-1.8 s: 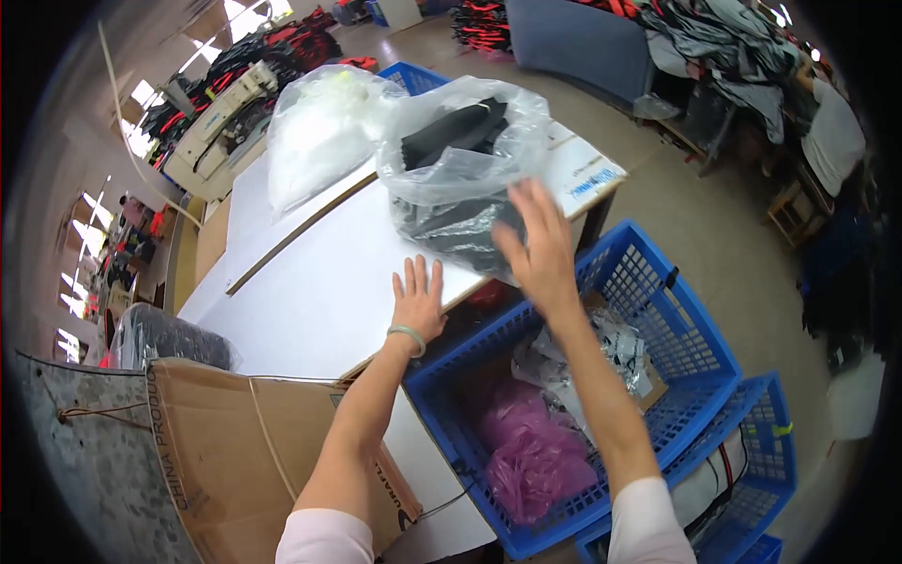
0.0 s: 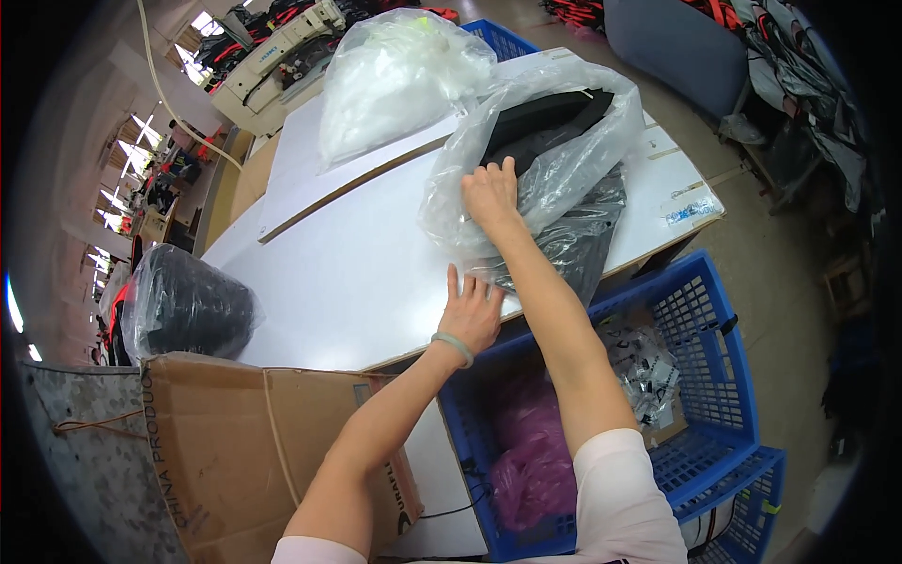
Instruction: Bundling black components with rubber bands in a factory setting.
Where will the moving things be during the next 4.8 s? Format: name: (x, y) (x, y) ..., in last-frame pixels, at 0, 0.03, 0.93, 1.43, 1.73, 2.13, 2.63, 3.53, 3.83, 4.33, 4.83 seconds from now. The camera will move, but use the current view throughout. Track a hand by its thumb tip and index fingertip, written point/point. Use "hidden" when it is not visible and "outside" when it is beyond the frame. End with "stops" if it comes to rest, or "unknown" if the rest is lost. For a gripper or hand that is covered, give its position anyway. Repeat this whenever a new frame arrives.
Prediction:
white rubber band: hidden hidden hidden outside outside outside (300, 477) (309, 499) (314, 510) (311, 510) (303, 501)
left hand: (493, 315)/(496, 287) (494, 314)/(497, 286) (606, 531)/(601, 528) outside outside (318, 563)/(319, 555) unknown
right hand: (470, 187)/(476, 187) (469, 184)/(475, 184) (601, 534)/(599, 532) outside outside outside/(313, 563) (297, 483)/(298, 466) (305, 503)/(311, 494) (313, 515)/(318, 507) (306, 509)/(316, 510) (297, 509)/(305, 494)

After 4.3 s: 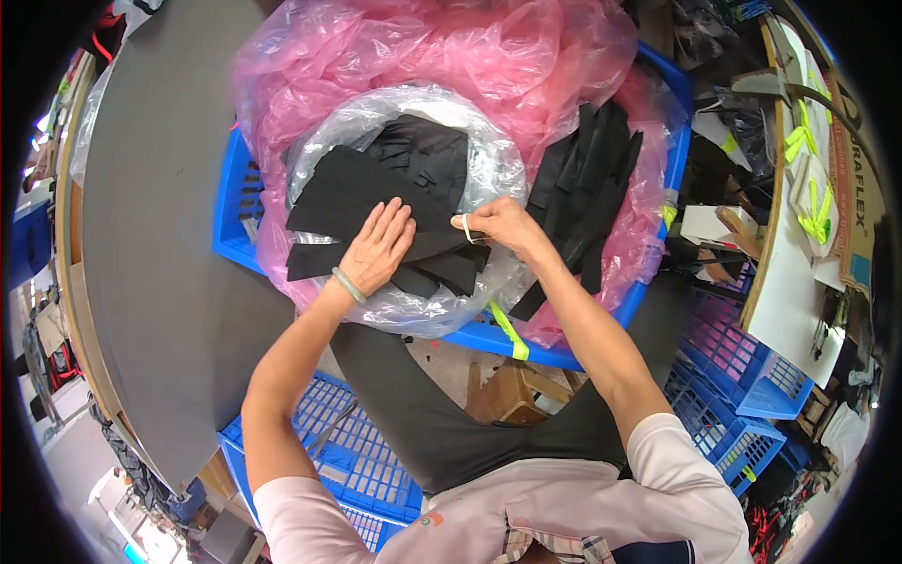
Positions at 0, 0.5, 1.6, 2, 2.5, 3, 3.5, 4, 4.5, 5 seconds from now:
white rubber band: (467, 228) (505, 199) (454, 215) (452, 210) (442, 237) (447, 223) (470, 161) (487, 189) (431, 167) (454, 166)
stack of long black strips: (388, 219) (386, 218) (382, 219) (382, 232) (371, 229) (382, 227) (372, 197) (388, 199) (383, 202) (395, 193)
left hand: (401, 246)/(411, 221) (396, 251)/(420, 232) (400, 244)/(406, 210) (401, 279)/(408, 197) (407, 270)/(419, 199) (410, 276)/(419, 206) (414, 222)/(395, 159) (434, 213)/(418, 152) (434, 212)/(423, 164) (451, 210)/(437, 154)
right hand: (459, 222)/(472, 233) (481, 215)/(499, 184) (441, 246)/(440, 208) (442, 230)/(447, 201) (434, 254)/(440, 221) (438, 238)/(441, 220) (450, 190)/(473, 124) (476, 232)/(494, 153) (452, 212)/(434, 159) (461, 195)/(454, 159)

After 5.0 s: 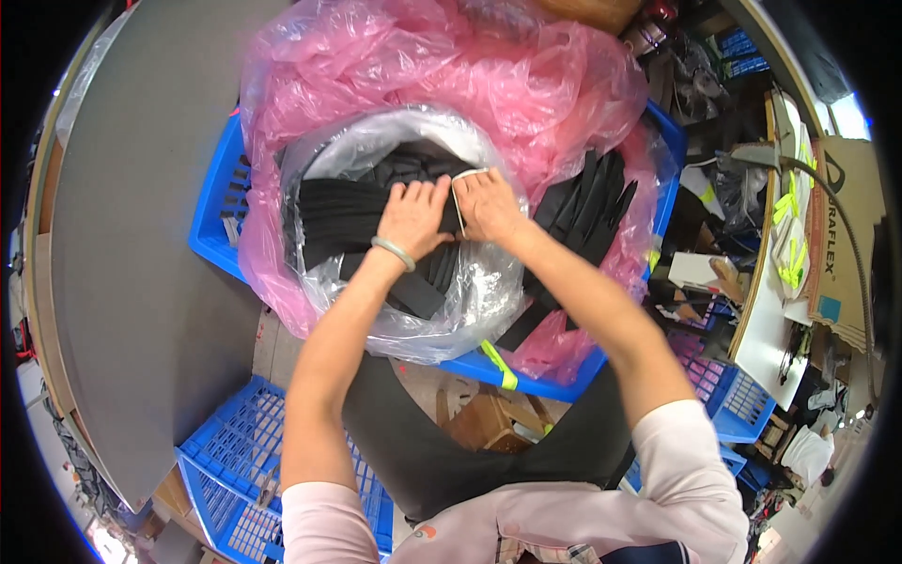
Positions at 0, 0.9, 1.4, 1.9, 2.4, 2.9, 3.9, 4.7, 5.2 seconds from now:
white rubber band: (457, 195) (460, 195) (454, 190) (417, 197) (437, 232) (485, 219) (469, 200) (473, 215) (473, 215)
stack of long black strips: (395, 214) (394, 218) (398, 215) (383, 198) (402, 222) (440, 206) (407, 187) (416, 197) (416, 197)
left hand: (448, 238)/(445, 180) (440, 238)/(458, 191) (446, 235)/(447, 186) (427, 206)/(397, 147) (444, 242)/(453, 172) (436, 222)/(451, 166) (386, 185)/(403, 166) (372, 437)/(388, 437) (405, 362)/(408, 374)
right hand: (459, 224)/(459, 188) (458, 243)/(464, 188) (461, 233)/(461, 184) (447, 257)/(447, 229) (518, 296)/(587, 184) (516, 238)/(518, 228) (499, 229)/(505, 202) (593, 471)/(600, 458) (539, 469)/(545, 471)

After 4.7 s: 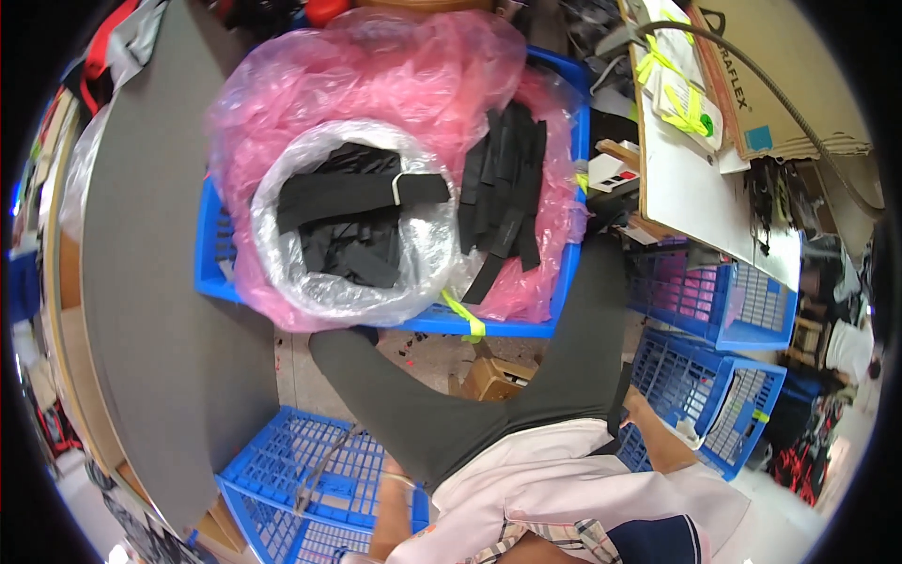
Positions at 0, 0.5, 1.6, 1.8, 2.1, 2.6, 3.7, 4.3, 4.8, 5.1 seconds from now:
small black fabric piece: (369, 265) (369, 265) (369, 265) (366, 276) (374, 265) (426, 339) (439, 369) (444, 356) (435, 364) (428, 348)
left hand: (383, 425)/(398, 424) (385, 340)/(392, 352) (315, 351)/(309, 361) (308, 351)/(302, 359) (299, 335)/(294, 344) (403, 336)/(406, 347) (431, 376)/(430, 364) (438, 366)/(434, 362) (428, 358)/(425, 360) (425, 347)/(428, 347)
right hand: (615, 418)/(619, 405) (558, 429)/(566, 429) (386, 282)/(387, 271) (377, 277)/(383, 268) (374, 263)/(382, 252) (441, 344)/(451, 326) (449, 373)/(446, 363) (453, 359)/(452, 353) (437, 359)/(443, 360) (432, 349)/(436, 350)

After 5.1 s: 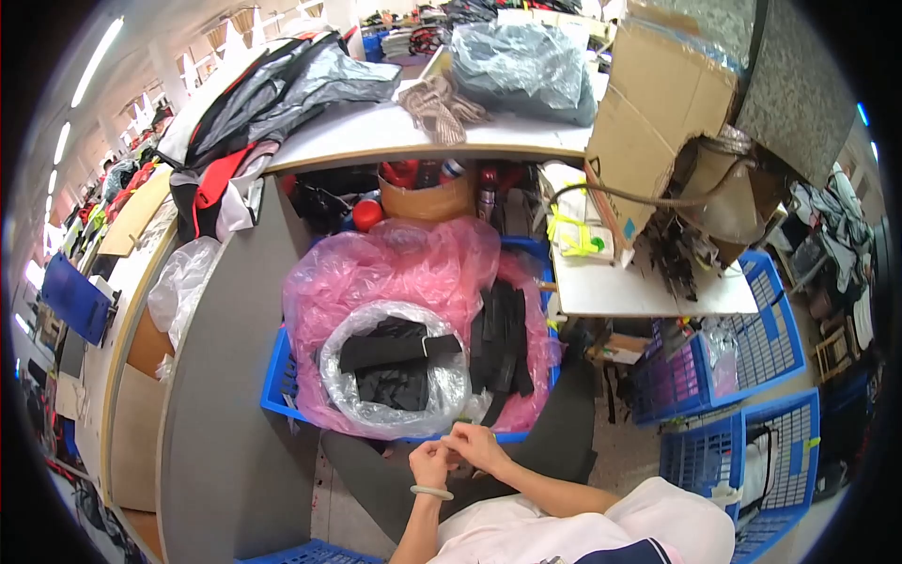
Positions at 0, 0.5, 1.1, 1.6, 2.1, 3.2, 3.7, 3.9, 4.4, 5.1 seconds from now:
small black fabric piece: (448, 441) (441, 397) (437, 399) (417, 406) (404, 385) (420, 395) (434, 403) (414, 400) (439, 401) (415, 420)
left hand: (447, 443)/(449, 445) (447, 422)/(445, 420) (436, 413)/(442, 416) (408, 398)/(420, 404) (426, 393)/(428, 403) (409, 389)/(416, 394) (425, 414)/(422, 415) (413, 402)/(419, 391) (434, 410)/(433, 401) (402, 433)/(410, 427)
right hand: (450, 440)/(454, 443) (460, 417)/(457, 408) (454, 415)/(464, 395) (433, 404)/(440, 390) (435, 393)/(435, 373) (436, 389)/(428, 378) (440, 398)/(444, 391) (426, 399)/(430, 391) (447, 398)/(448, 393) (584, 155)/(584, 152)

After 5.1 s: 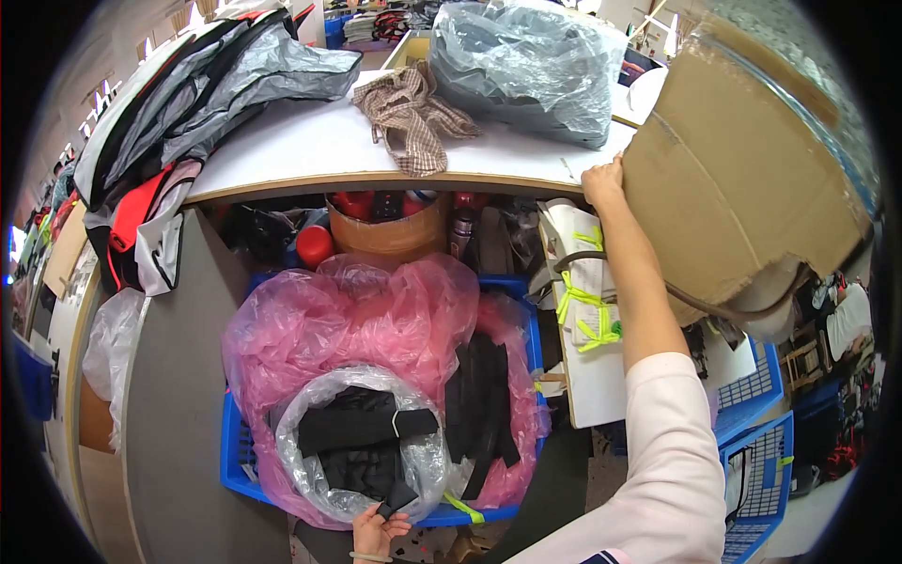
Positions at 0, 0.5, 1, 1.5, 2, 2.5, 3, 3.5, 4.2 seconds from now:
small black fabric piece: (396, 499) (369, 482) (351, 527) (389, 531) (413, 544) (412, 559) (406, 557) (413, 560) (409, 543)
left hand: (383, 512)/(391, 503) (365, 503)/(368, 496) (344, 541)/(343, 529) (382, 539)/(378, 525) (386, 550)/(391, 536) (388, 542)/(389, 526) (369, 537)/(395, 554) (378, 539)/(401, 558) (392, 526)/(417, 537)
right hand: (596, 183)/(596, 178) (435, 172)/(429, 164) (342, 474)/(336, 462) (407, 524)/(408, 518) (427, 548)/(420, 554) outside/(417, 561) (416, 543)/outside (426, 554)/(425, 563) (407, 547)/(410, 546)

